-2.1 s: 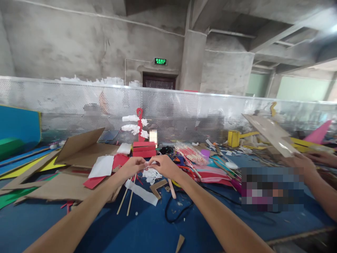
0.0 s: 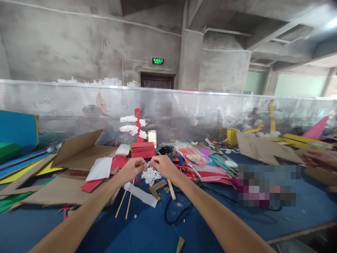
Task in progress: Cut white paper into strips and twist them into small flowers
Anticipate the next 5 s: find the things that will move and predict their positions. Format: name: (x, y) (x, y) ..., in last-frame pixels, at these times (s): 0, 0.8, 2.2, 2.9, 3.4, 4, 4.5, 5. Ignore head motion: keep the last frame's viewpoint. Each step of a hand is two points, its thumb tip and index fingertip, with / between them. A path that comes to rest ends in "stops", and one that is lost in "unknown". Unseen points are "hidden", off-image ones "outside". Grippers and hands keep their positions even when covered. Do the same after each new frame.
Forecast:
right hand: (149, 163)/(152, 169) (149, 165)/(148, 164) (152, 162)/(151, 161) (151, 163)/(148, 164) stops

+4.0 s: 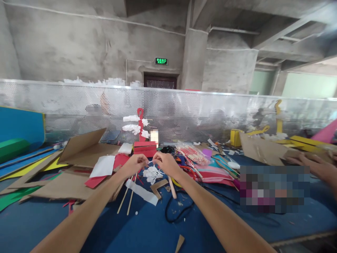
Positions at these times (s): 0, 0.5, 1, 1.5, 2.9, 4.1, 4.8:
small twisted white paper piece: (150, 162) (150, 161) (150, 162) (149, 163) (149, 162) (150, 162) (154, 170)
left hand: (149, 162)/(148, 164) (150, 162)/(148, 165) (151, 163)/(149, 166) (150, 164)/(149, 167) (149, 163)/(148, 166) (149, 163)/(148, 166) (142, 184)/(141, 181)
right hand: (153, 161)/(153, 161) (152, 161)/(153, 164) (151, 164)/(152, 164) (152, 165)/(152, 164) (155, 164)/(151, 164) (153, 164)/(150, 164) (156, 170)/(155, 171)

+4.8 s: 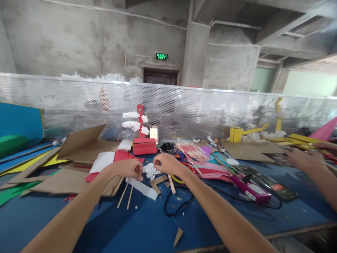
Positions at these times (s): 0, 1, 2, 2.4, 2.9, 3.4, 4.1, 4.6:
long white paper strip: (142, 188) (143, 183) (150, 157) stops
left hand: (142, 179)/(141, 176) (143, 184)/(144, 183) (150, 161)/(146, 164) (149, 161)/(146, 163) (150, 161)/(145, 163) (150, 159)/(146, 161) (151, 157)/(146, 157) (151, 157)/(151, 160)
right hand: (156, 166)/(155, 167) (155, 163)/(155, 163) (153, 158)/(154, 159) (152, 158)/(152, 159) (152, 159)/(153, 160) (153, 157)/(154, 160) (152, 159)/(151, 158) (152, 158)/(154, 154)

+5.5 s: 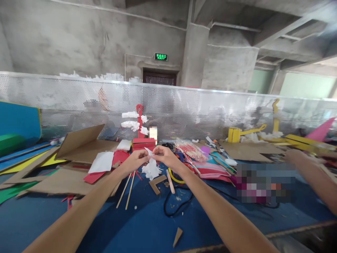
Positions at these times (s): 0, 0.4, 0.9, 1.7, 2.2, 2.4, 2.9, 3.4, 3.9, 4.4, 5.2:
left hand: (152, 158)/(148, 160) (152, 157)/(148, 160) (151, 158)/(149, 160) (151, 156)/(146, 155) (151, 157)/(145, 154) (152, 157)/(145, 153) (152, 157)/(147, 154) (151, 157)/(148, 159) (150, 157)/(149, 159) (151, 155)/(149, 158) (150, 155)/(145, 154)

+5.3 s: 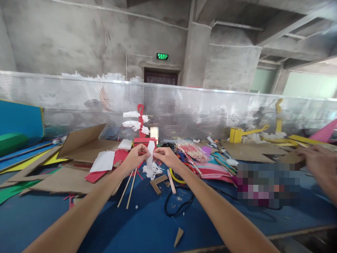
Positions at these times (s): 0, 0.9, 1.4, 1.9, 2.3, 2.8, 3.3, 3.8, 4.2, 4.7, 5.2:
left hand: (151, 154)/(147, 153) (153, 156)/(151, 157) (152, 156)/(151, 158) (151, 156)/(151, 157) (151, 156)/(150, 159) stops

